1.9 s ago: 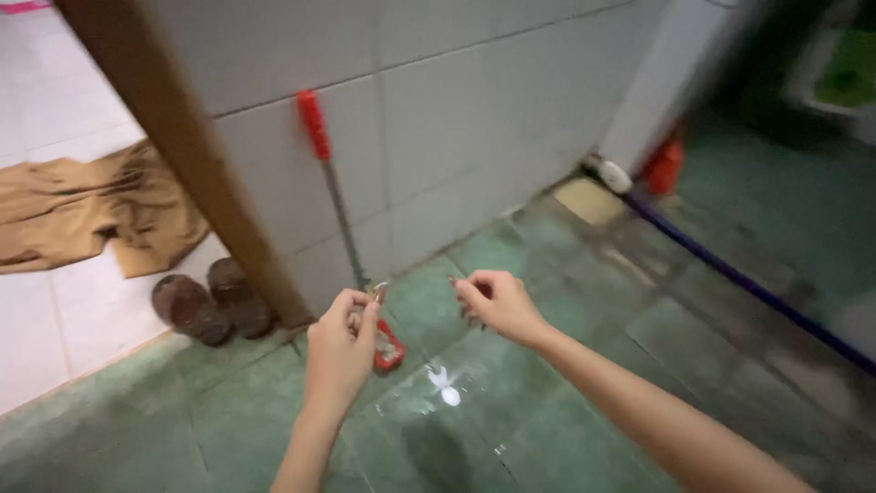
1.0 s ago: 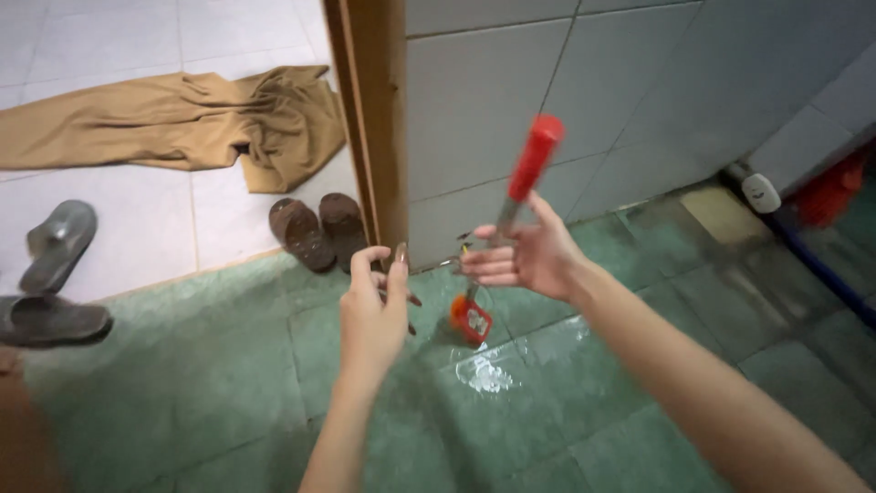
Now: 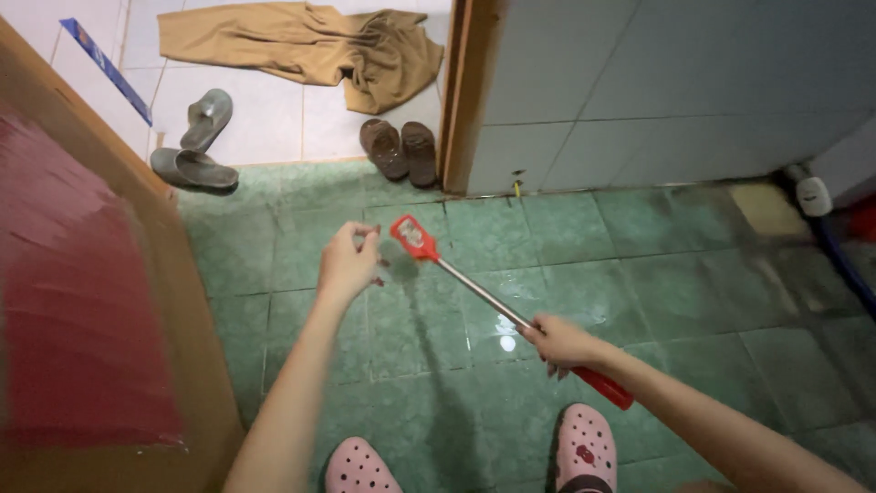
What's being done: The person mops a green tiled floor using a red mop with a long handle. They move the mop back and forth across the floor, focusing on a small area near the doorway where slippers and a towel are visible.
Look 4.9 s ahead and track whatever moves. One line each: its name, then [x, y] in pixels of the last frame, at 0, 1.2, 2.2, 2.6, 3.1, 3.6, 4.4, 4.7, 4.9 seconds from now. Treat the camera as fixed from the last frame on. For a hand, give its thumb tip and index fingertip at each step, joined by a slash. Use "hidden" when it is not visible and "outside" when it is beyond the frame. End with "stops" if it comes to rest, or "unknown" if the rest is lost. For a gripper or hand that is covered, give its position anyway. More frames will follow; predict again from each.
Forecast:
red long-handled scrub mop: [490, 299] [441, 324] [496, 303] [490, 316] [447, 305] [431, 280] [422, 308] [446, 295] [432, 314]
left hand: [378, 238]/[377, 235] [373, 320]/[381, 331] [389, 332]/[392, 345] [403, 343]/[399, 349] [414, 344]/[408, 348] [410, 353]/[406, 358] [399, 333]/[398, 345] [396, 326]/[396, 338] [392, 325]/[393, 334]
right hand: [523, 329]/[529, 340] [479, 350]/[497, 367] [520, 340]/[534, 358] [520, 354]/[537, 373] [480, 327]/[499, 343] [442, 308]/[446, 330] [449, 341]/[464, 356] [456, 327]/[462, 353] [469, 338]/[493, 352]

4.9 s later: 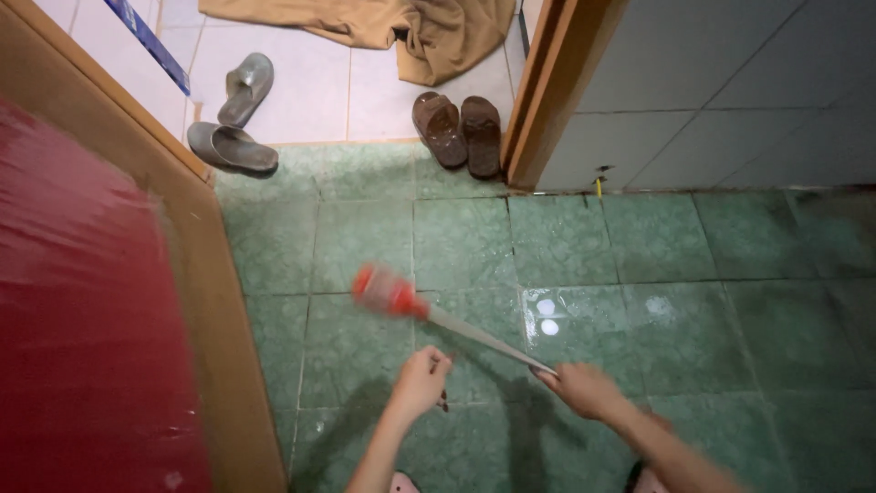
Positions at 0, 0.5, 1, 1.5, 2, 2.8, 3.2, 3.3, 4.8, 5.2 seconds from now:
red long-handled scrub mop: [493, 342] [508, 349] [476, 339] [600, 336] [568, 351] [597, 382] [599, 393] [648, 356] [545, 339] [459, 332]
left hand: [448, 360]/[449, 370] [455, 368]/[457, 401] [394, 359]/[402, 365] [416, 358]/[421, 364] [465, 360]/[472, 371] [488, 373]/[489, 387] [489, 383]/[491, 395] [498, 382]/[494, 400] [467, 361]/[472, 368] [439, 356]/[442, 367]
right hand: [535, 375]/[562, 393] [507, 395]/[500, 425] [503, 395]/[505, 410] [616, 382]/[634, 419] [609, 392]/[624, 416] [650, 423]/[679, 443] [654, 436]/[679, 453] [677, 409]/[686, 438] [595, 371]/[622, 390] [502, 365]/[516, 375]

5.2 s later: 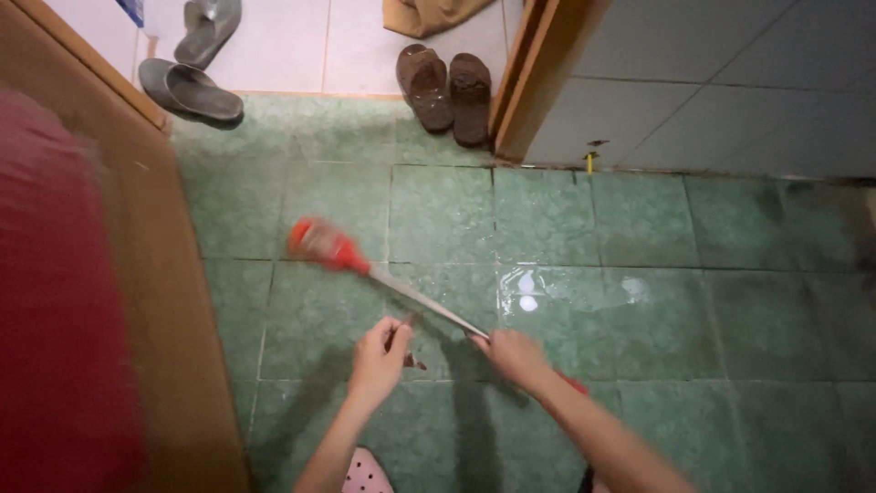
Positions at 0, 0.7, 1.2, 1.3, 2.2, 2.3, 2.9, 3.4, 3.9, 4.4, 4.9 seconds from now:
red long-handled scrub mop: [431, 305] [381, 316] [380, 325] [398, 300] [421, 294] [400, 333] [421, 274] [418, 314] [466, 320] [524, 294] [525, 312]
left hand: [407, 330]/[409, 341] [370, 306]/[369, 337] [364, 309]/[370, 335] [365, 309]/[371, 333] [373, 307]/[377, 317] [380, 308]/[385, 322] [377, 321]/[387, 333] [351, 310]/[358, 329] [340, 310]/[350, 329] [346, 309]/[355, 330] [364, 312]/[371, 332]
right hand: [474, 341]/[487, 351] [409, 350]/[427, 365] [417, 351]/[438, 364] [409, 347]/[415, 372] [430, 336]/[433, 369] [423, 358]/[442, 375] [434, 319]/[441, 341] [440, 355]/[446, 384] [513, 342]/[538, 352] [553, 336]/[565, 365] [554, 352]/[577, 378]

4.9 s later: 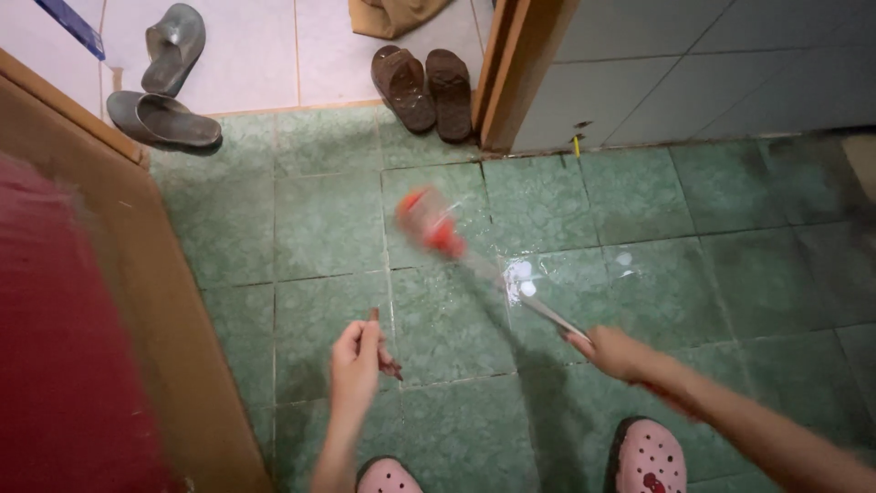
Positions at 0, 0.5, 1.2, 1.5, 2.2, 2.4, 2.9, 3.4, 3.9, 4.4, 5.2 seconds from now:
red long-handled scrub mop: [531, 301] [495, 301] [347, 326] [300, 333] [361, 348] [382, 364] [369, 355] [323, 363] [349, 351] [341, 345] [359, 369]
left hand: [373, 325]/[383, 344] [465, 355]/[461, 369] [354, 365]/[357, 389] [307, 375]/[320, 400] [351, 405]/[354, 430] [359, 414]/[346, 430] [343, 416]/[335, 429] [310, 417]/[305, 451] [344, 410]/[350, 435] [349, 395]/[357, 421] [340, 418]/[333, 442]
right hand: [565, 338]/[590, 360] [486, 332]/[476, 354] [552, 298]/[562, 317] [559, 293]/[563, 310] [563, 291]/[570, 304] [565, 288]/[571, 304] [573, 278]/[579, 296] [580, 281]/[585, 298] [576, 283]/[583, 298] [581, 288]/[579, 299] [574, 285]/[578, 300]

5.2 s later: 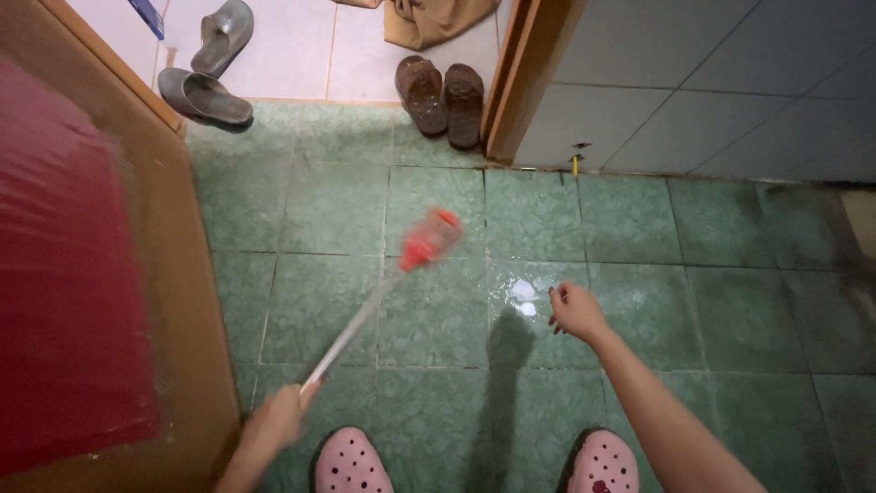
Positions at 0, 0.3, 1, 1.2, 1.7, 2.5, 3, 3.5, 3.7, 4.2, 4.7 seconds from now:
red long-handled scrub mop: [342, 341] [365, 348] [307, 315] [324, 326] [291, 275] [342, 330] [339, 360] [343, 359] [309, 333] [323, 374] [290, 369]
left hand: [317, 381]/[308, 405] [344, 396]/[344, 429] [302, 363]/[307, 396] [324, 373]/[322, 406] [291, 318]/[298, 354] [328, 379]/[328, 411] [310, 410]/[293, 435] [318, 399]/[299, 424] [307, 383]/[314, 408] [292, 427]/[279, 446] [269, 420]/[261, 448]

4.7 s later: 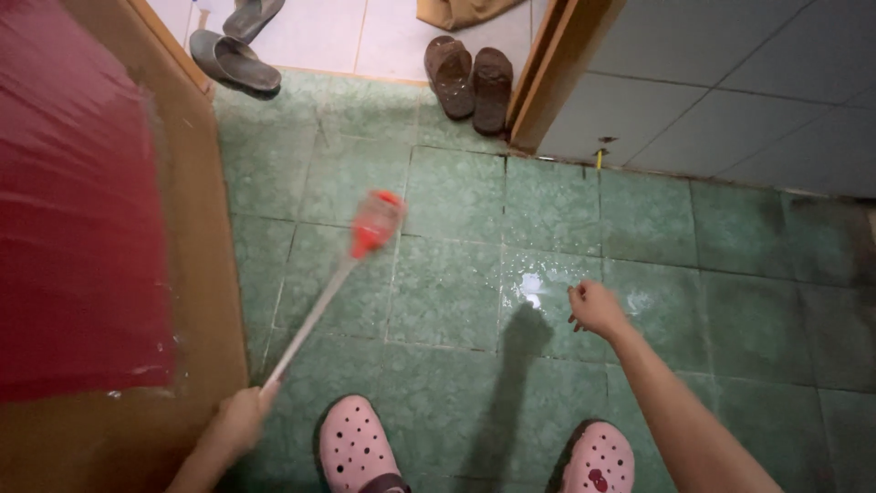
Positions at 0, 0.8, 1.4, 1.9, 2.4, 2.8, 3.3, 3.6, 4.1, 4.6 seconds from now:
red long-handled scrub mop: [301, 334] [349, 302] [449, 287] [484, 272] [441, 279] [406, 289] [423, 264] [444, 268] [478, 286] [468, 302]
brown door with red panel: [109, 219] [109, 219] [109, 219] [35, 245] [10, 226] outside stops
left hand: [278, 381]/[268, 407] [342, 354]/[342, 379] [363, 336]/[360, 345] [202, 381]/[186, 387] [138, 384]/[126, 393] [286, 289]/[286, 289] [323, 270]/[325, 273] [348, 281]/[352, 283] [360, 282]/[364, 283] [370, 287]/[375, 294]
right hand: [570, 289]/[574, 305] [551, 283]/[558, 299] [435, 298]/[437, 306] [485, 279]/[487, 294] [450, 285]/[474, 292] [422, 301]/[436, 303] [421, 280]/[430, 297] [456, 289]/[470, 298] [476, 307]/[481, 329] [485, 320]/[498, 334]

